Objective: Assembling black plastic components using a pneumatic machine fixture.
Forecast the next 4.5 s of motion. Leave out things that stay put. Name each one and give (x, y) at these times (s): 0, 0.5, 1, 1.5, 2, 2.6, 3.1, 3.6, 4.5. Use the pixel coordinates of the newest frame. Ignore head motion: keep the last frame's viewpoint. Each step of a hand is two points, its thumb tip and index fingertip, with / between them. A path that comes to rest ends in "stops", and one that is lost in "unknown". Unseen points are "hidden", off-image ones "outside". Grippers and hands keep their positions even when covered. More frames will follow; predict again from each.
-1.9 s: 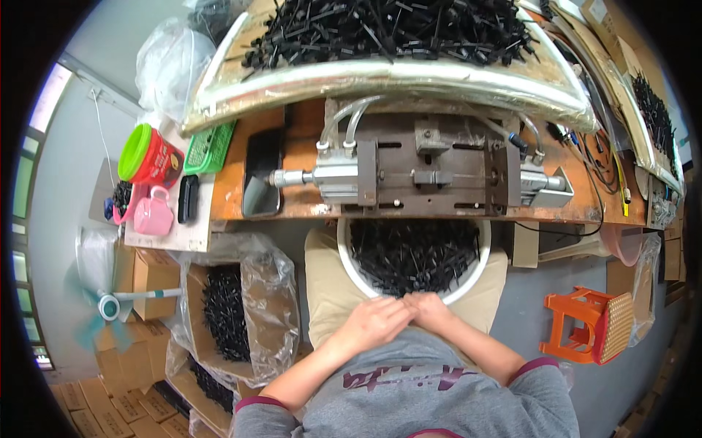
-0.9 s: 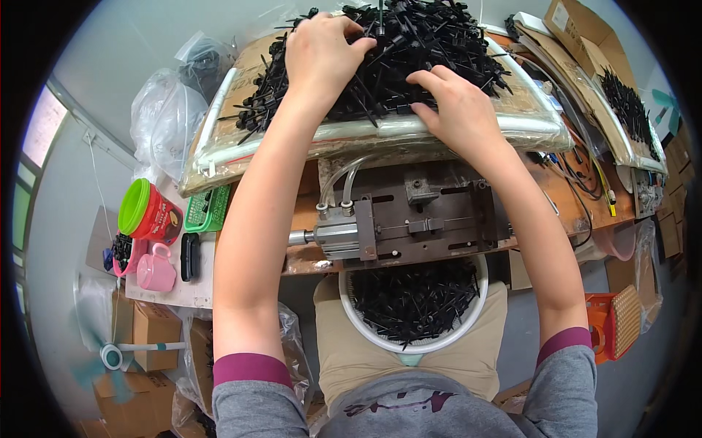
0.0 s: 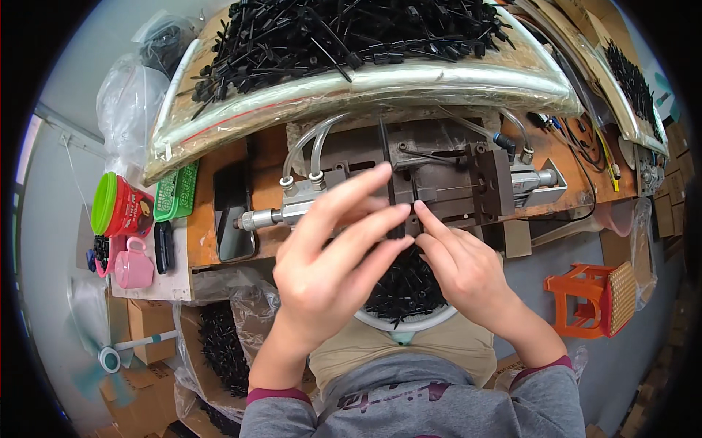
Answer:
black plastic stem component: (415, 200) (414, 187) (425, 234) (432, 271) (437, 301) (455, 286) (465, 289) (456, 293) (444, 276)
black plastic stem component: (388, 170) (387, 193) (399, 217) (416, 193) (415, 184) (425, 318) hidden hidden (428, 321)
left hand: (396, 242)/(400, 207) (396, 265)/(396, 236) (404, 278)/(405, 250) (420, 251)/(421, 235) (420, 248)/(421, 228) (433, 331)/(437, 301) (434, 355)/(446, 336) (431, 349)/(440, 330) (426, 341)/(433, 320)
right hand: (431, 258)/(428, 240) (429, 248)/(425, 228) (403, 289)/(411, 287) (398, 292)/(403, 293) (411, 304)/(413, 295) (472, 268)/(461, 267) (483, 246)/(472, 252) (468, 262)/(454, 271) (448, 268)/(441, 258)

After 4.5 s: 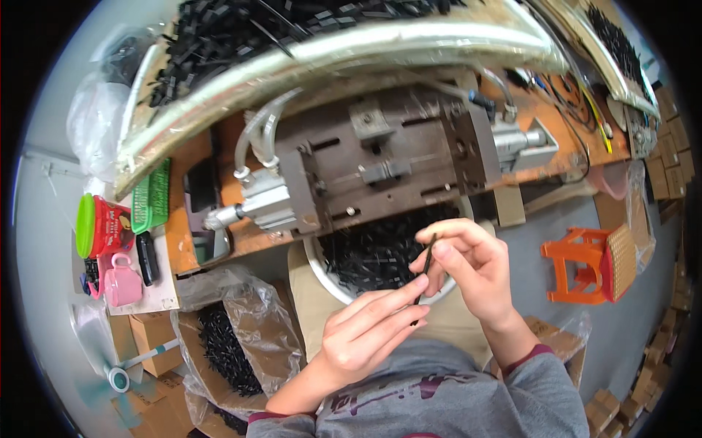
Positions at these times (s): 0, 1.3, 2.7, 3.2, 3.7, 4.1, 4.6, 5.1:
black plastic stem component: (417, 307) (391, 169) hidden hidden hidden hidden hidden hidden
black plastic stem component: hidden (435, 133) (387, 164) hidden hidden hidden hidden hidden
black plastic stem component: hidden hidden hidden (357, 89) (392, 172) (392, 170) (388, 167) hidden
black plastic stem component: hidden (402, 14) (402, 14) (402, 14) (418, 12) (434, 13) (519, 103) (451, 174)
left hand: (417, 329)/(422, 306) (393, 213)/(376, 158) (303, 33)/(289, 20) (367, 151)/(370, 118) (413, 240)/(412, 225) (404, 232)/(404, 211) (414, 234)/(403, 216) (401, 214)/(395, 184)
right hand: (432, 247)/(424, 236) (439, 170)/(424, 137) (417, 230)/(411, 220) (415, 117)/(428, 84) (432, 20)/(438, 17) (471, 36)/(456, 15) (502, 121)/(486, 62) (444, 208)/(456, 186)

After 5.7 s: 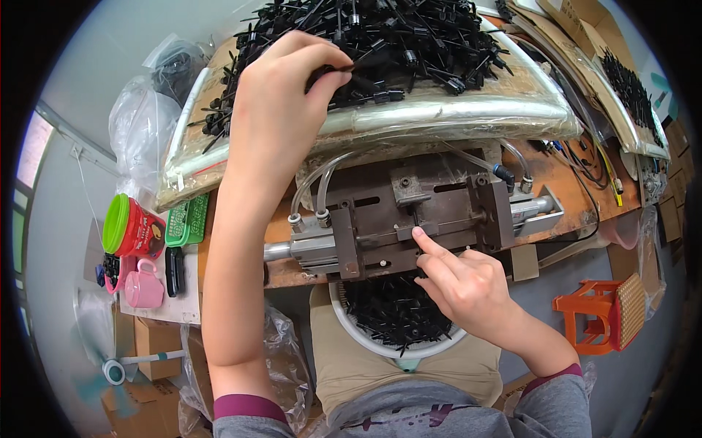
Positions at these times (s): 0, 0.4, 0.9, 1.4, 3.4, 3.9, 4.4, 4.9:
black plastic stem component: (353, 66) (376, 235) (418, 222) (425, 243) hidden hidden hidden hidden
black plastic stem component: hidden hidden (434, 51) (463, 219) hidden hidden hidden hidden
black plastic stem component: hidden hidden hidden hidden (458, 221) (415, 222) hidden hidden
black plastic stem component: hidden hidden hidden hidden hidden (366, 63) (421, 231) (416, 219)
black plastic stem component: hidden hidden hidden hidden (459, 107) (459, 107) (463, 110) (455, 212)
left hand: (343, 76)/(345, 69) (411, 229)/(388, 225) (423, 284)/(423, 267) (356, 147)/(359, 133) (402, 164)/(400, 145) (347, 87)/(335, 82) (427, 294)/(426, 273) (434, 267)/(429, 245)
right hand: (429, 280)/(432, 269) (416, 33)/(411, 6) (437, 66)/(441, 44) (464, 258)/(471, 243) (456, 258)/(462, 237) (434, 282)/(430, 266) (463, 125)/(456, 96) (465, 254)/(468, 228)

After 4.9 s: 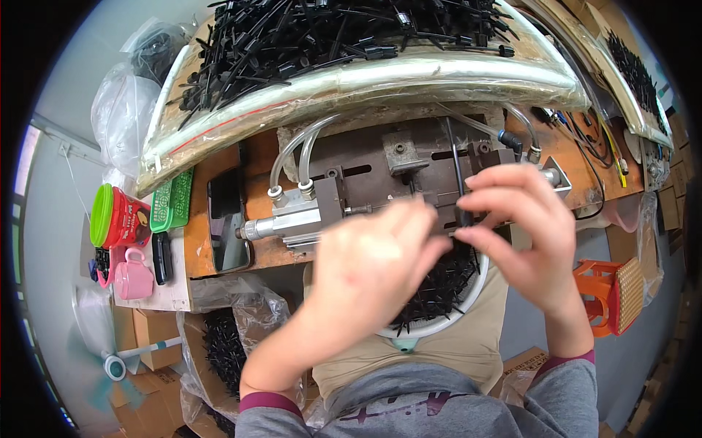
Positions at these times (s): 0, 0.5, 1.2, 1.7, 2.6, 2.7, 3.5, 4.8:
black plastic stem component: (458, 181) (409, 188) hidden hidden hidden hidden hidden hidden
black plastic stem component: hidden hidden (466, 43) (461, 35) (485, 231) (469, 237) (424, 215) hidden
left hand: (434, 243)/(427, 219) (396, 60)/(353, 50) (416, 265)/(419, 246) (425, 264)/(422, 239) (461, 120)/(462, 107) (456, 119)/(457, 105) (366, 275)/(359, 263) (413, 313)/(418, 306)
right hand: (468, 230)/(472, 199) (429, 261)/(427, 245) (453, 47)/(458, 36) (480, 40)/(468, 27) (473, 284)/(484, 266) (462, 286)/(468, 267) (500, 251)/(506, 243) (501, 216)/(501, 208)

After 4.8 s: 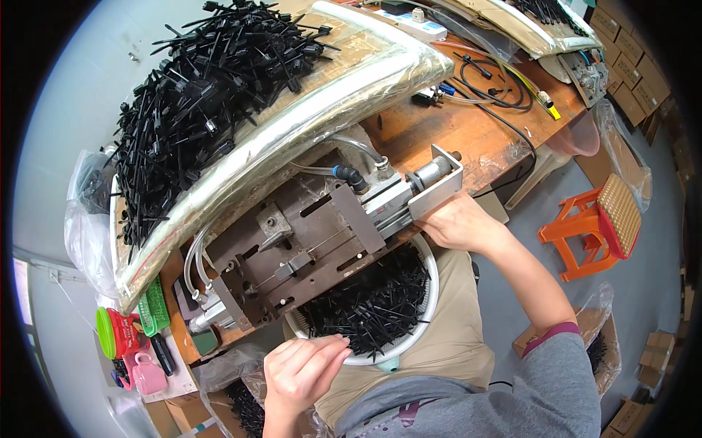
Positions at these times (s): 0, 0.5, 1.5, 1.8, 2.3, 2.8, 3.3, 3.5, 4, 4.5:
black plastic stem component: hidden hidden (428, 268) (342, 260) (294, 254) (267, 289) hidden hidden hidden hidden
black plastic stem component: hidden hidden hidden hidden hidden (239, 219) (312, 252) (310, 244) (305, 272) hidden
black plastic stem component: hidden hidden hidden hidden hidden hidden (222, 122) (241, 169) (318, 259) (301, 250)
left hand: (345, 349)/(342, 344) (353, 353)/(352, 348) (194, 224)/(187, 212) (182, 115)/(173, 101) (179, 136)/(171, 112) (249, 263)/(234, 240) (333, 307)/(324, 293) (331, 300)/(325, 286) (195, 213)/(190, 199) (184, 149)/(184, 149)
right hand: (417, 224)/(415, 216) (422, 232)/(420, 214) (435, 298)/(435, 278) (372, 315)/(358, 300) (344, 300)/(328, 292) (256, 192)/(243, 174) (221, 133)/(211, 124) (260, 187)/(245, 170) (350, 300)/(332, 289) (343, 302)/(330, 291)

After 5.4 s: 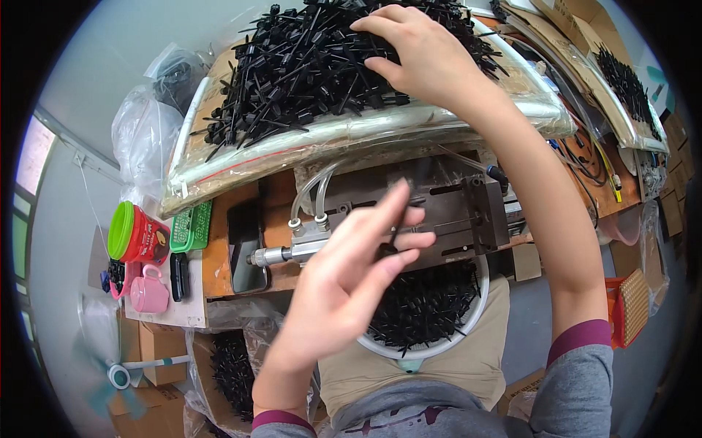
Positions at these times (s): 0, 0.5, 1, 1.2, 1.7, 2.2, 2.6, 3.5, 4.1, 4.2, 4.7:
black plastic stem component: (399, 221) (418, 228) (415, 229) (417, 246) hidden hidden hidden hidden hidden hidden hidden
black plastic stem component: hidden (419, 93) (452, 201) (434, 239) (413, 224) hidden hidden hidden hidden hidden hidden
black plastic stem component: hidden hidden hidden hidden (413, 88) (375, 228) (417, 241) hidden hidden hidden hidden
black plastic stem component: hidden hidden hidden hidden (413, 134) (396, 202) (385, 212) (458, 223) (414, 220) (410, 218) (432, 232)
black plastic stem component: hidden hidden hidden hidden hidden hidden hidden hidden (398, 29) (399, 43) (401, 152)
left hand: (401, 257)/(397, 185) (424, 289)/(422, 274) (427, 271)/(424, 250) (386, 128)/(399, 107) (396, 113)/(399, 90) (389, 290)/(387, 264) (423, 299)/(423, 281) (415, 199)/(421, 181) (397, 37)/(394, 29) outside (411, 168)/(419, 146)
right hand: (377, 55)/(369, 27) (422, 107)/(416, 84) (459, 239)/(460, 216) (446, 291)/(446, 277) (430, 278)/(428, 261) (427, 166)/(418, 161) (392, 199)/(391, 192) (455, 267)/(462, 245) (428, 281)/(430, 270) (424, 271)/(428, 252) (444, 273)/(439, 256)

